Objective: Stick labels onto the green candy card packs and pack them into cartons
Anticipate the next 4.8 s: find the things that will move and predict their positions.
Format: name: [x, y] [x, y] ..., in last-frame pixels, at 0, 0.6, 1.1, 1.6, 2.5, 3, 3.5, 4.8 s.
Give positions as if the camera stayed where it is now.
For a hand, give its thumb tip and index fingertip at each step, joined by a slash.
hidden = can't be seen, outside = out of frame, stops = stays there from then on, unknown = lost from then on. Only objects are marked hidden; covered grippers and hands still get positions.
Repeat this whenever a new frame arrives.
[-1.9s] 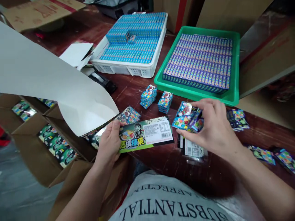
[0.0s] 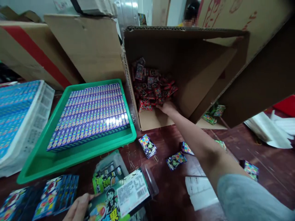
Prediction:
small red candy box: [159, 104] [166, 185] [166, 185] [166, 185] outside hidden hidden hidden
small green candy box: [221, 145] [213, 166] [203, 194] [172, 205] outside outside outside hidden
right hand: [156, 104]/[164, 99] [198, 151]/[200, 139] [202, 208]/[201, 176] outside/[169, 196] outside outside/[119, 216] [151, 215]/[148, 194] outside/[156, 198]

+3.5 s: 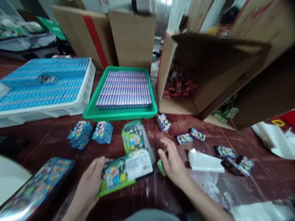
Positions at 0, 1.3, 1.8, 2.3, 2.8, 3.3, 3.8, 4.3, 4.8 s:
green candy card pack: [125, 171] [155, 170] [175, 184] [193, 176] [203, 175] [204, 181] [205, 181] [203, 182] [202, 189]
clear sticker label: hidden hidden hidden hidden hidden [203, 160] [209, 157] [196, 164] [196, 168]
left hand: [107, 159]/[107, 162] [132, 170]/[135, 175] [164, 165]/[154, 151] [178, 162]/[178, 159] [190, 169]/[187, 166] [197, 163]/[196, 163] [193, 162]/[192, 162] [188, 165]/[189, 165] [189, 167]/[188, 167]
right hand: [164, 151]/[163, 141] [170, 160]/[169, 144] [175, 167]/[174, 155] [190, 169]/[187, 163] [201, 170]/[196, 170] [199, 150]/[198, 152] [211, 155]/[206, 150] [196, 168]/[196, 151] [202, 170]/[201, 150]

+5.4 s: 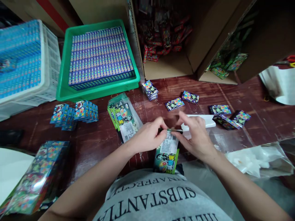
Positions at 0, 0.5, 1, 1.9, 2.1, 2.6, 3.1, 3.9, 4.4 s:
green candy card pack: [167, 152] [136, 153] [100, 175] [26, 192] [26, 188] [12, 194] stops
green candy card pack: [124, 118] [124, 118] [124, 118] [124, 118] [124, 118] [126, 142] [125, 156] [122, 164] [127, 137]
left hand: [165, 132]/[166, 131] [129, 147]/[138, 125] [73, 194]/[71, 183] outside/[25, 218] outside/[22, 218] [117, 137]/[122, 133] [122, 152]/[123, 155] [110, 180]/[119, 150] [106, 138]/[105, 132]
right hand: [176, 132]/[180, 112] [184, 125]/[185, 114] [123, 150]/[130, 151] [61, 145]/[51, 142] [125, 153]/[110, 131] [129, 183]/[112, 162] [115, 149]/[127, 144] [108, 161]/[112, 163] [109, 122]/[118, 127]

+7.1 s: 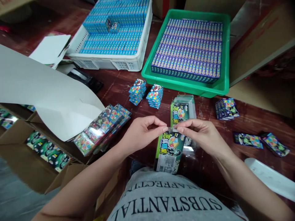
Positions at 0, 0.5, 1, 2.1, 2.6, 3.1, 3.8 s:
green candy card pack: [169, 152] [170, 151] [165, 153] [161, 142] [154, 144] [158, 131] [193, 130]
small blue candy box: [155, 93] [155, 93] [153, 95] [199, 123] [199, 123] [196, 142] [222, 137]
small purple candy box: [230, 107] [230, 107] [230, 107] [234, 107] [215, 125] [212, 146] [260, 144]
left hand: [167, 129]/[167, 130] [174, 136]/[173, 135] [176, 132]/[168, 131] [154, 113]/[151, 118] [144, 119]/[142, 123] [139, 116]/[137, 118] [181, 111]/[172, 114]
right hand: [180, 130]/[177, 129] [185, 139]/[183, 134] [149, 100]/[152, 83] [225, 119]/[225, 106] [206, 140]/[206, 112] [199, 161]/[192, 134] [224, 162]/[257, 117]

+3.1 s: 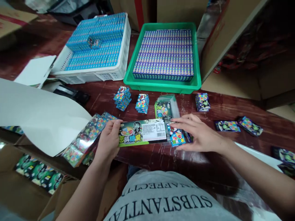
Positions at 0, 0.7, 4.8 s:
green candy card pack: [143, 132] [174, 126] hidden
small blue candy box: [177, 136] [200, 128] hidden
small purple candy box: [188, 136] [224, 127] hidden
left hand: [122, 120]/[122, 123] [158, 110]/[154, 114] unknown
right hand: [181, 153]/[171, 129] [199, 149]/[216, 105] [275, 115]/outside

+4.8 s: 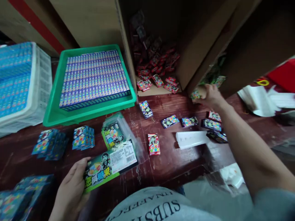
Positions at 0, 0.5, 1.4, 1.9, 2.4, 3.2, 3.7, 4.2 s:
green candy card pack: hidden [108, 166] [109, 176] [102, 177] [106, 178] [113, 172] [117, 171] [124, 157]
small red candy box: [154, 144] [154, 144] [154, 144] [149, 163] [138, 162] [139, 159] hidden hidden
small green candy box: [198, 94] [184, 119] [169, 150] hidden hidden [148, 160] [143, 161] hidden
right hand: [194, 102]/[202, 88] [184, 117]/[190, 113] [169, 158]/[159, 135] [147, 181]/[137, 157] [138, 184]/[136, 163] [151, 181]/[139, 150] [148, 173]/[135, 151] [142, 152]/[140, 137]

